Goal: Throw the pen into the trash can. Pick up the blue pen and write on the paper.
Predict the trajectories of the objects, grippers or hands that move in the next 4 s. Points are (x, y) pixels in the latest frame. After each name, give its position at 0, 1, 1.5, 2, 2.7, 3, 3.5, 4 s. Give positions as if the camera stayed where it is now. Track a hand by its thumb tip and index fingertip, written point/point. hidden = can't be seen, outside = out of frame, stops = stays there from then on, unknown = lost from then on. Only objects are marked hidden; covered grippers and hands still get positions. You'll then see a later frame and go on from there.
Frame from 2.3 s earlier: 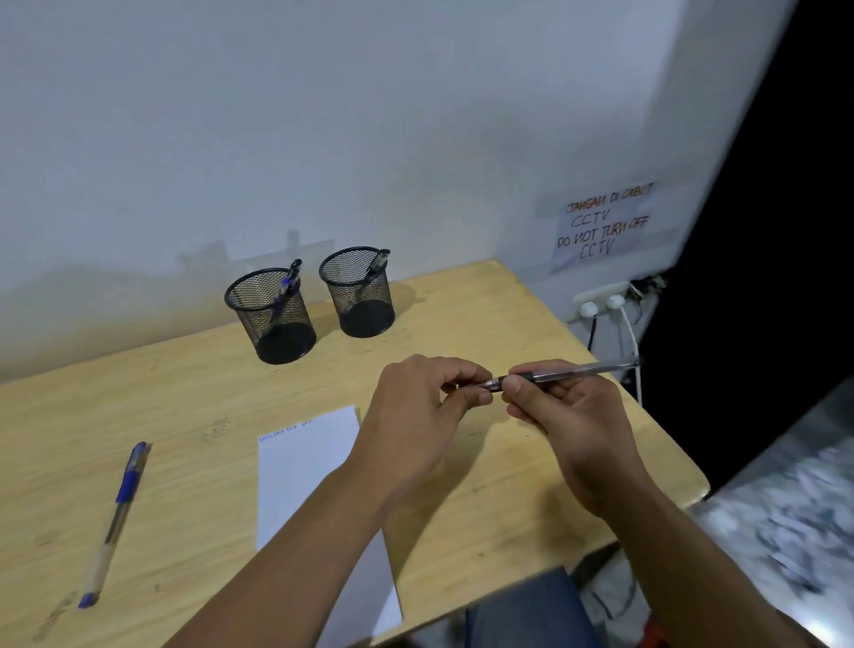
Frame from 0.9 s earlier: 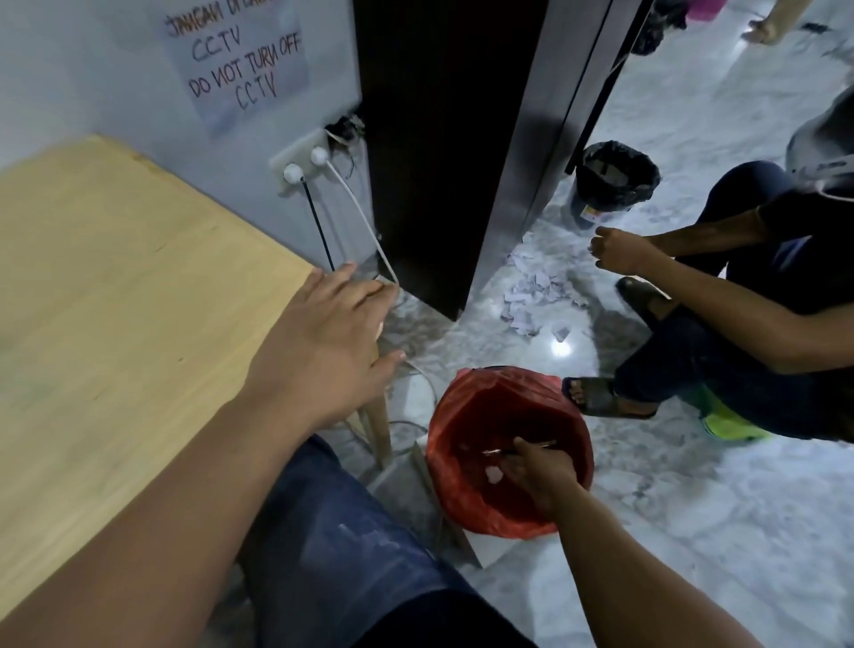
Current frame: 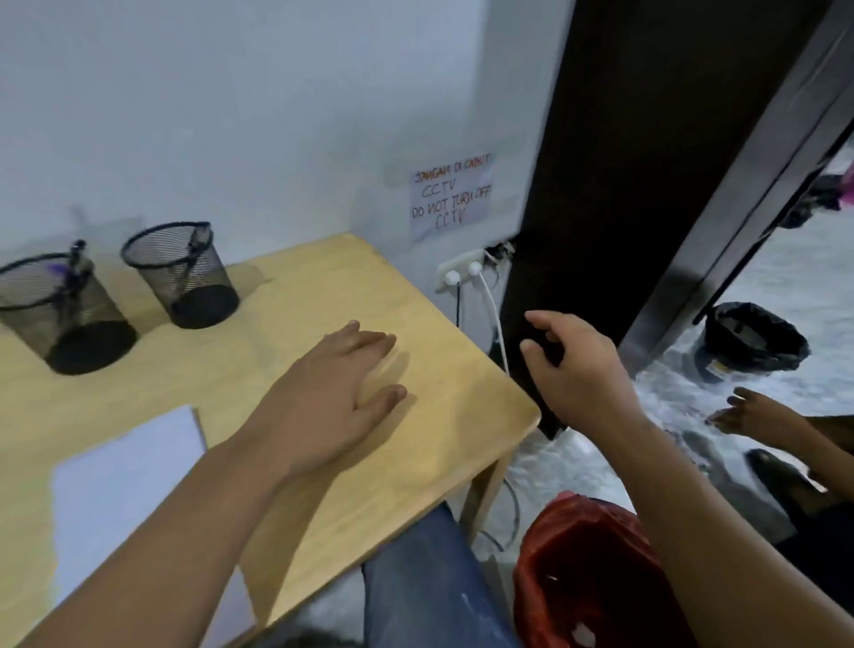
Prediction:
blue pen with clear barrel: hidden outside outside outside (49, 490) (62, 487) (93, 442) (110, 477)
blue pen cap: hidden outside outside (13, 500) (59, 484) (66, 484) outside outside
left hand: (405, 381)/(396, 328) outside outside (46, 492)/(60, 478) (76, 474)/(102, 462) (79, 473)/(99, 465) (14, 466)/(9, 452) outside
right hand: (526, 341)/(528, 308) outside outside (53, 486)/(67, 484) (79, 478)/(112, 474) (77, 477)/(126, 474) (178, 422)/(147, 449) (177, 425)/(156, 400)

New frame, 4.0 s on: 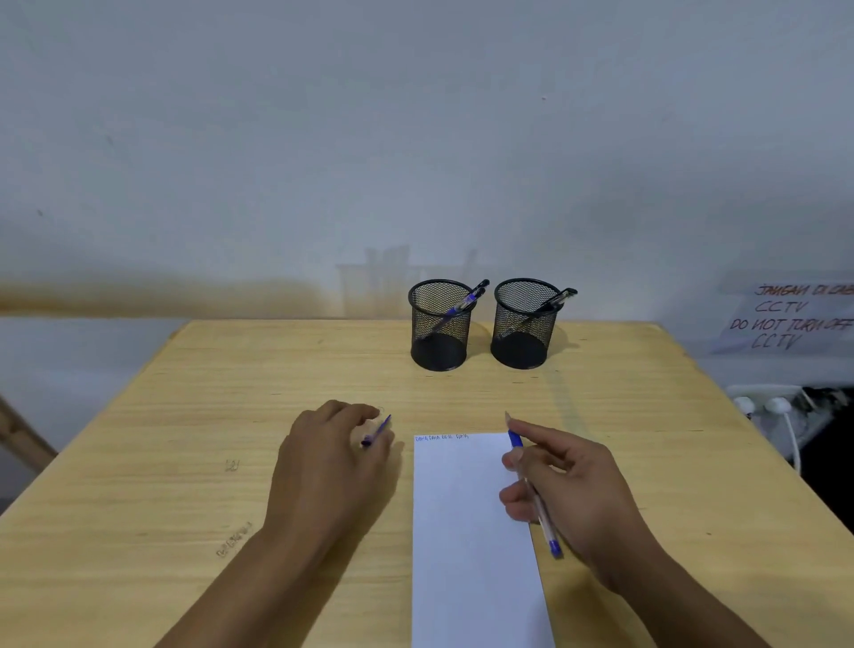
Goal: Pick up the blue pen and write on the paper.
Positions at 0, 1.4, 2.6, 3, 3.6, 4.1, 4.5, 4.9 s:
blue pen with clear barrel: (534, 490) (541, 403) stops
left hand: (388, 430)/(383, 411) (462, 525)/(424, 421) (458, 519)/(428, 419) stops
right hand: (517, 451)/(507, 423) (491, 418)/(499, 418) stops

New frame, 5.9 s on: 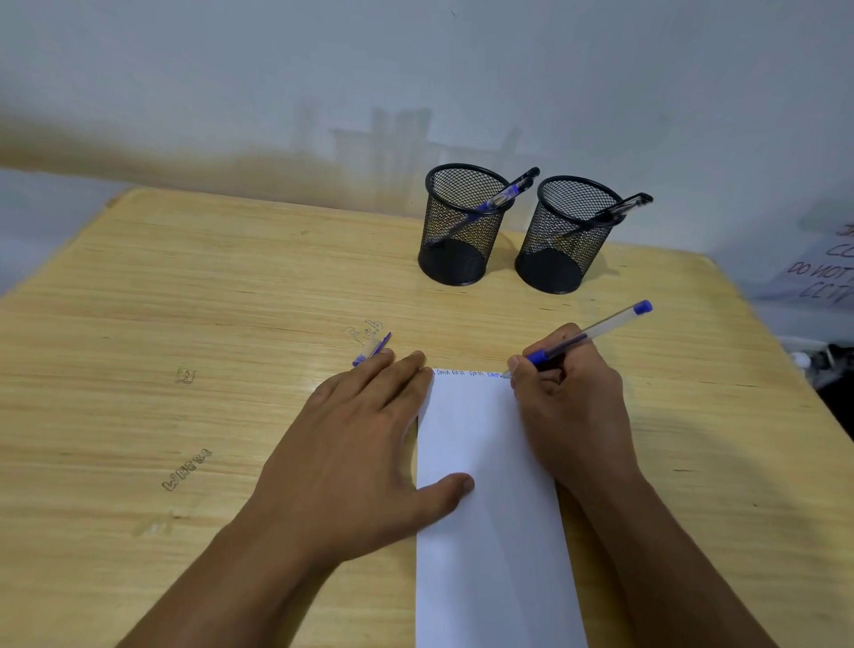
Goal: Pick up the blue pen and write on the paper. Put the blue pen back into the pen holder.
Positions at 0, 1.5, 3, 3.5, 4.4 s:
blue pen with clear barrel: (580, 339) (611, 338) (590, 352) (651, 316) (660, 176)
blue pen cap: (372, 349) (372, 356) (477, 364) (557, 348) (725, 156)
left hand: (471, 472)/(438, 345) (378, 364)/(369, 341) (458, 361)/(478, 367) (536, 350)/(554, 344) (621, 255)/(551, 212)
right hand: (514, 354)/(525, 360) (537, 342)/(546, 340) (510, 358)/(526, 346) (601, 329)/(593, 315) (677, 160)/(682, 168)

